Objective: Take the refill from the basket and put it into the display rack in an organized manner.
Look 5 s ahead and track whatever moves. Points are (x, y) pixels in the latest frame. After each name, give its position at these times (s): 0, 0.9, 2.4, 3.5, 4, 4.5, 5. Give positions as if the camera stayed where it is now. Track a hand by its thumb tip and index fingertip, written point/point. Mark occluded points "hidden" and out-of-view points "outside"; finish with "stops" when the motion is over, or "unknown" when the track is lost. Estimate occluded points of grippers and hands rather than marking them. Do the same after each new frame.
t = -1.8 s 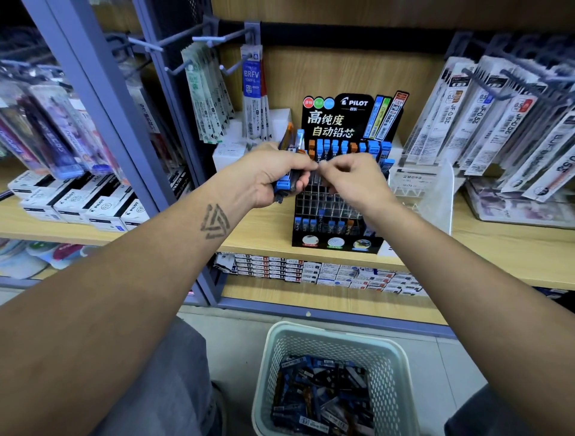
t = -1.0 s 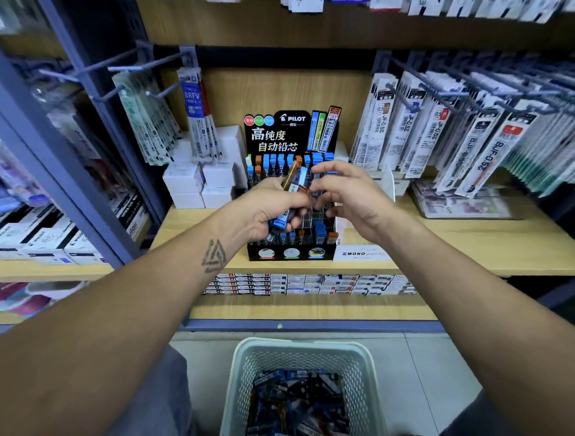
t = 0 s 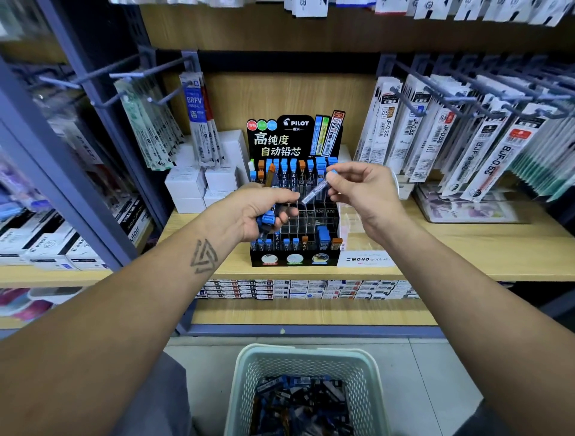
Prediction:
bunch of lead refill cases: (267, 207) (257, 194) (269, 199) (250, 196) (242, 193) (227, 187) (221, 194)
slim blue-capped refill case: (315, 191) (308, 207) (313, 220) (293, 212) (280, 200) (254, 200) hidden
left hand: (299, 199)/(293, 203) (279, 172)/(274, 181) (288, 183)/(287, 193) (266, 177)/(268, 184) (259, 172)/(261, 180) (237, 166)/(240, 173) (236, 169)/(239, 179)
right hand: (328, 179)/(327, 171) (315, 190)/(314, 189) (319, 202)/(312, 202) (301, 193)/(295, 192) (290, 178)/(284, 178) (259, 181)/(251, 181) (254, 203)/(247, 208)

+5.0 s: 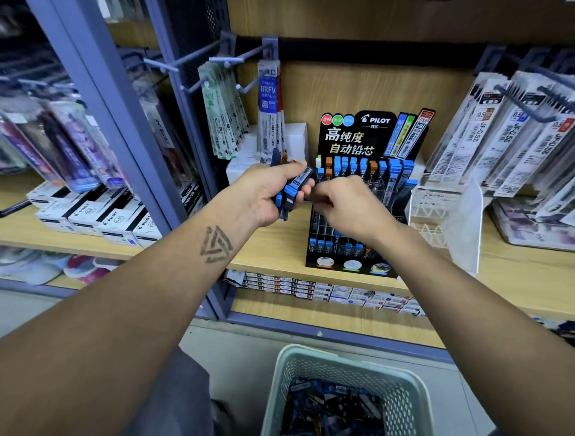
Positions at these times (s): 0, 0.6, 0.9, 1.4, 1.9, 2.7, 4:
bunch of lead refill cases: (289, 190) (323, 200) (332, 185) (333, 181) (356, 188) (355, 193) (361, 212)
wide blue refill case: hidden (358, 190) (372, 181) (381, 182) (415, 189) (405, 210) hidden
black refill case: hidden hidden hidden hidden (363, 184) (366, 188) (392, 207)
left hand: (308, 165)/(309, 176) (353, 182)/(351, 190) (371, 178)/(359, 178) (369, 179)/(356, 176) (374, 176)/(379, 181) (375, 178)/(380, 184) (393, 201)/(391, 206)
right hand: (320, 203)/(312, 207) (375, 177)/(369, 166) (374, 188)/(378, 175) (397, 178)/(403, 173) (439, 184)/(438, 174) (413, 197)/(411, 192) (409, 195)/(408, 186)

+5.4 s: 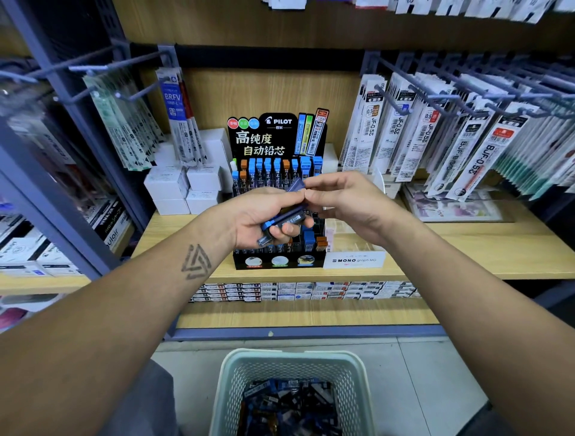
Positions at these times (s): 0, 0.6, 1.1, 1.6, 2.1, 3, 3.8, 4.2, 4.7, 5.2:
bunch of lead refill cases: (284, 216) (274, 212) (257, 206) (260, 206) (266, 208) (256, 202) (259, 196) (261, 200) (269, 208) (271, 223)
slim orange-capped refill case: hidden (308, 190) (299, 207) (295, 239) (297, 245) stops
wide blue refill case: hidden hidden hidden hidden hidden (292, 200) (316, 180) (308, 203) (306, 212) (306, 212)
wide blue refill case: (295, 187) (283, 186) (280, 185) (277, 183) (274, 182) (262, 180) (258, 171) (262, 173) (275, 183) (288, 193)
black refill case: (289, 218) (281, 219) (260, 210) (264, 204) (271, 209) (262, 206) (264, 193) (266, 197) (274, 206) (285, 219)
left hand: (307, 196)/(316, 210) (297, 198)/(303, 211) (276, 189)/(280, 204) (277, 190)/(286, 198) (287, 193)/(292, 206) (282, 197)/(277, 200) (277, 177)/(280, 190) (280, 182)/(281, 193) (286, 198)/(289, 205) (299, 213)/(297, 213)
right hand: (307, 195)/(302, 184) (322, 183)/(321, 176) (307, 195)/(312, 195) (291, 229)/(298, 227) (298, 207)/(292, 209) (302, 203)/(301, 197) (320, 175)/(318, 159) (309, 189)/(304, 185) (300, 186)/(297, 193) (296, 192)/(293, 182)

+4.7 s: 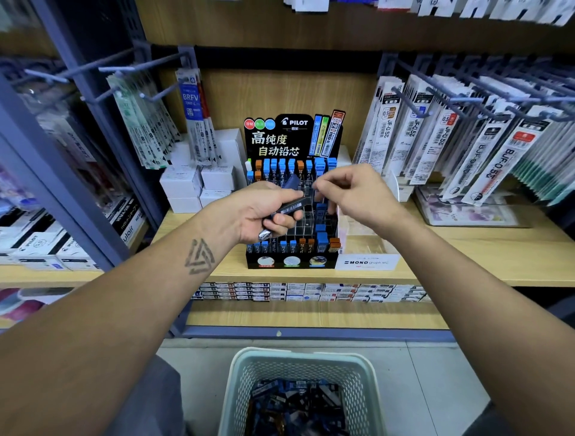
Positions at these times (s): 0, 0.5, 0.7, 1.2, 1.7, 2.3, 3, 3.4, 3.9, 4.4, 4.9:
bunch of lead refill cases: (284, 209) (286, 223) (276, 218) (274, 200) (287, 199) (281, 198) (278, 212) (280, 219) (274, 219) (291, 200) (315, 194)
wide blue refill case: (290, 183) (303, 194) (314, 185) (318, 182) (314, 203) (323, 187) (331, 187) hidden hidden hidden hidden
black refill case: (289, 207) (300, 220) (289, 212) (283, 190) (296, 193) (291, 189) (286, 203) (295, 202) (313, 189) (329, 180) (371, 218)
left hand: (302, 199)/(304, 206) (314, 214)/(312, 214) (305, 204)/(306, 206) (296, 178)/(291, 191) (308, 175)/(305, 183) (298, 186)/(303, 190) (298, 187)/(303, 201) (310, 179)/(312, 207) (302, 196)/(309, 205) (315, 182)/(317, 185) (322, 187)/(334, 177)
right hand: (316, 188)/(313, 194) (312, 193)/(309, 183) (333, 183)/(333, 175) (321, 195)/(321, 184) (309, 204)/(304, 174) (328, 178)/(323, 169) (329, 192)/(318, 192) (311, 190)/(305, 178) (327, 187)/(328, 174) (339, 187)/(330, 166) (362, 209)/(365, 203)

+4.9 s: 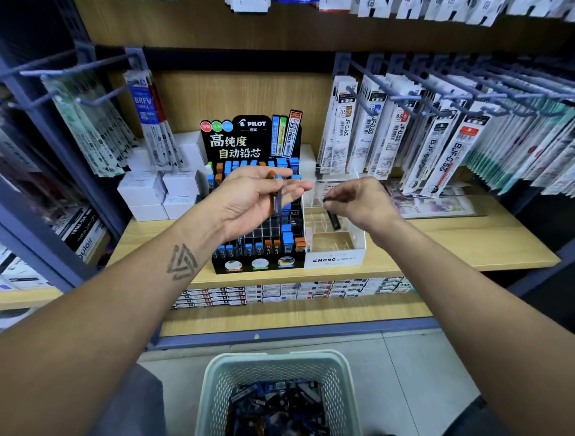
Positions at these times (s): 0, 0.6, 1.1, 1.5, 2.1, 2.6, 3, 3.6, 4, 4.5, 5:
bunch of lead refill cases: (275, 195) (277, 201) (276, 202) (260, 190) hidden hidden hidden hidden hidden hidden hidden
black refill case: (332, 216) (320, 240) stops
slim blue-capped refill case: (279, 200) (280, 202) (280, 203) (265, 187) (256, 190) (227, 190) (223, 199) hidden hidden hidden hidden
slim orange-capped refill case: (271, 191) (273, 200) (272, 200) (257, 191) (232, 193) (218, 194) (184, 195) (209, 195) (272, 209) (274, 225) (275, 227)
left hand: (281, 188)/(294, 177) (282, 190)/(294, 176) (281, 193)/(293, 182) (262, 183)/(273, 169) (242, 202)/(246, 200) (224, 210)/(235, 202) (194, 186)/(206, 186) (210, 205)/(223, 209) (241, 208)/(244, 202) (241, 201)/(248, 197) (239, 203)/(247, 200)
right hand: (325, 208)/(327, 201) (326, 238)/(324, 229) (325, 211)/(316, 208) (264, 206)/(270, 186) (252, 188)/(257, 176) (233, 182)/(229, 164) (225, 189)/(222, 181) (222, 179)/(215, 168) (279, 188)/(275, 183) (274, 223)/(267, 218) (276, 222)/(270, 218)

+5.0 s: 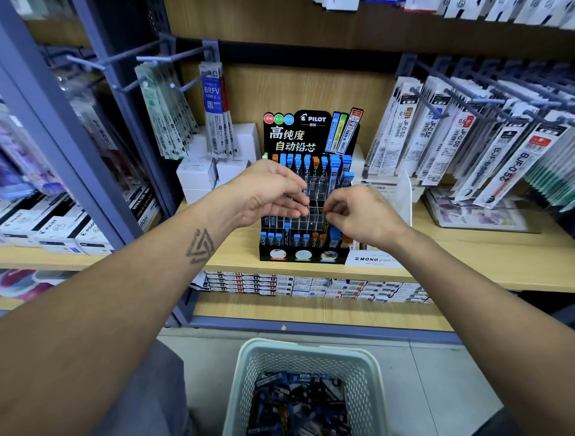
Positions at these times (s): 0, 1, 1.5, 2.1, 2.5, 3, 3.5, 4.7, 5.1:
handful of assorted refill cases: hidden hidden hidden hidden hidden (298, 393) (293, 399) (287, 396) (282, 395)
white-labelled brown refill case: hidden hidden hidden hidden hidden hidden hidden (307, 435) (315, 417)
left hand: (295, 194)/(302, 192) (287, 367)/(292, 375) outside/(284, 407) outside/(284, 398) (298, 434)/(290, 402) (302, 403)/(301, 402) (303, 387)/(303, 394) (298, 391)/(299, 388) (297, 391)/(297, 392)
right hand: (327, 216)/(321, 212) (319, 365)/(311, 371) outside/(319, 406) outside/(308, 404) outside/(305, 403) (303, 413)/(305, 395) (306, 416)/(294, 402) (300, 433)/(295, 418) (308, 407)/(310, 400)

